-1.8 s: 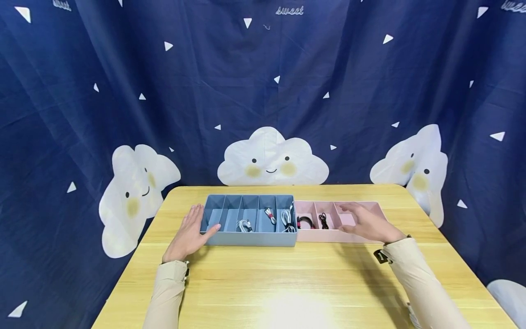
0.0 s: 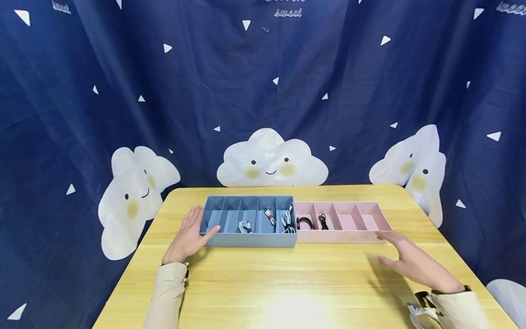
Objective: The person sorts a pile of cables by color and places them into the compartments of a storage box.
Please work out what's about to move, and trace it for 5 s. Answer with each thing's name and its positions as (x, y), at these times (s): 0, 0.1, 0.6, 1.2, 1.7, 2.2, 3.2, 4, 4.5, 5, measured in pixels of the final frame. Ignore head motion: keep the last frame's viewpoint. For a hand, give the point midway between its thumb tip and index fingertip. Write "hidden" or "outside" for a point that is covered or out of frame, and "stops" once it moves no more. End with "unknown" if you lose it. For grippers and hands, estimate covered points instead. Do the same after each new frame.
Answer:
right hand: (374, 247) (376, 249) (388, 268) (395, 291) (396, 305) (397, 307) (422, 318) (421, 319) (418, 317) (411, 313)

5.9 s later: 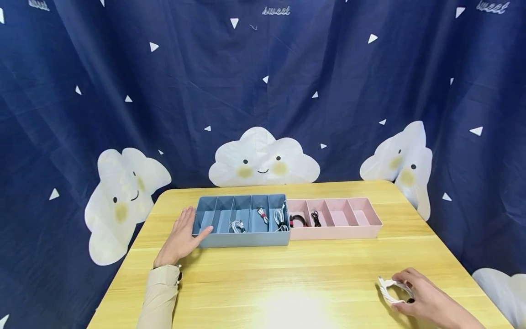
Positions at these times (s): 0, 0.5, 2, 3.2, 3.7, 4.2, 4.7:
coiled white cable: (396, 292) (392, 288) (378, 274) (363, 266) (360, 260) (355, 256) (351, 253)
right hand: (393, 296) (389, 292) (373, 280) (358, 272) (354, 266) (350, 260) (345, 258)

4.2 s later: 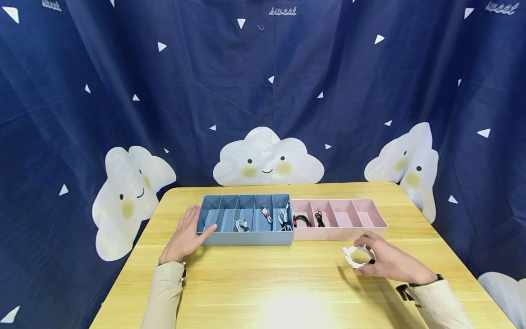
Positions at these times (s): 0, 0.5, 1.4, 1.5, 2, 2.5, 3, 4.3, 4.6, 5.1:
coiled white cable: (359, 257) (355, 254) (342, 247) (340, 246) (331, 238) (320, 230) (309, 224) (283, 213) (275, 211) (265, 207)
right hand: (354, 261) (349, 258) (337, 252) (335, 250) (328, 245) (317, 236) (308, 232) (278, 217) (271, 214) (261, 210)

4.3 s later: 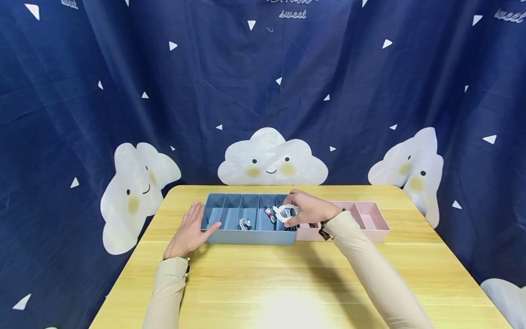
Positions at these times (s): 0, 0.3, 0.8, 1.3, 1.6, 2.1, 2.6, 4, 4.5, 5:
coiled white cable: (287, 213) (279, 211) (270, 206) (256, 206) (248, 207) (239, 208) (232, 210) stops
right hand: (282, 217) (275, 213) (265, 209) (252, 208) (244, 209) (235, 211) (230, 212) stops

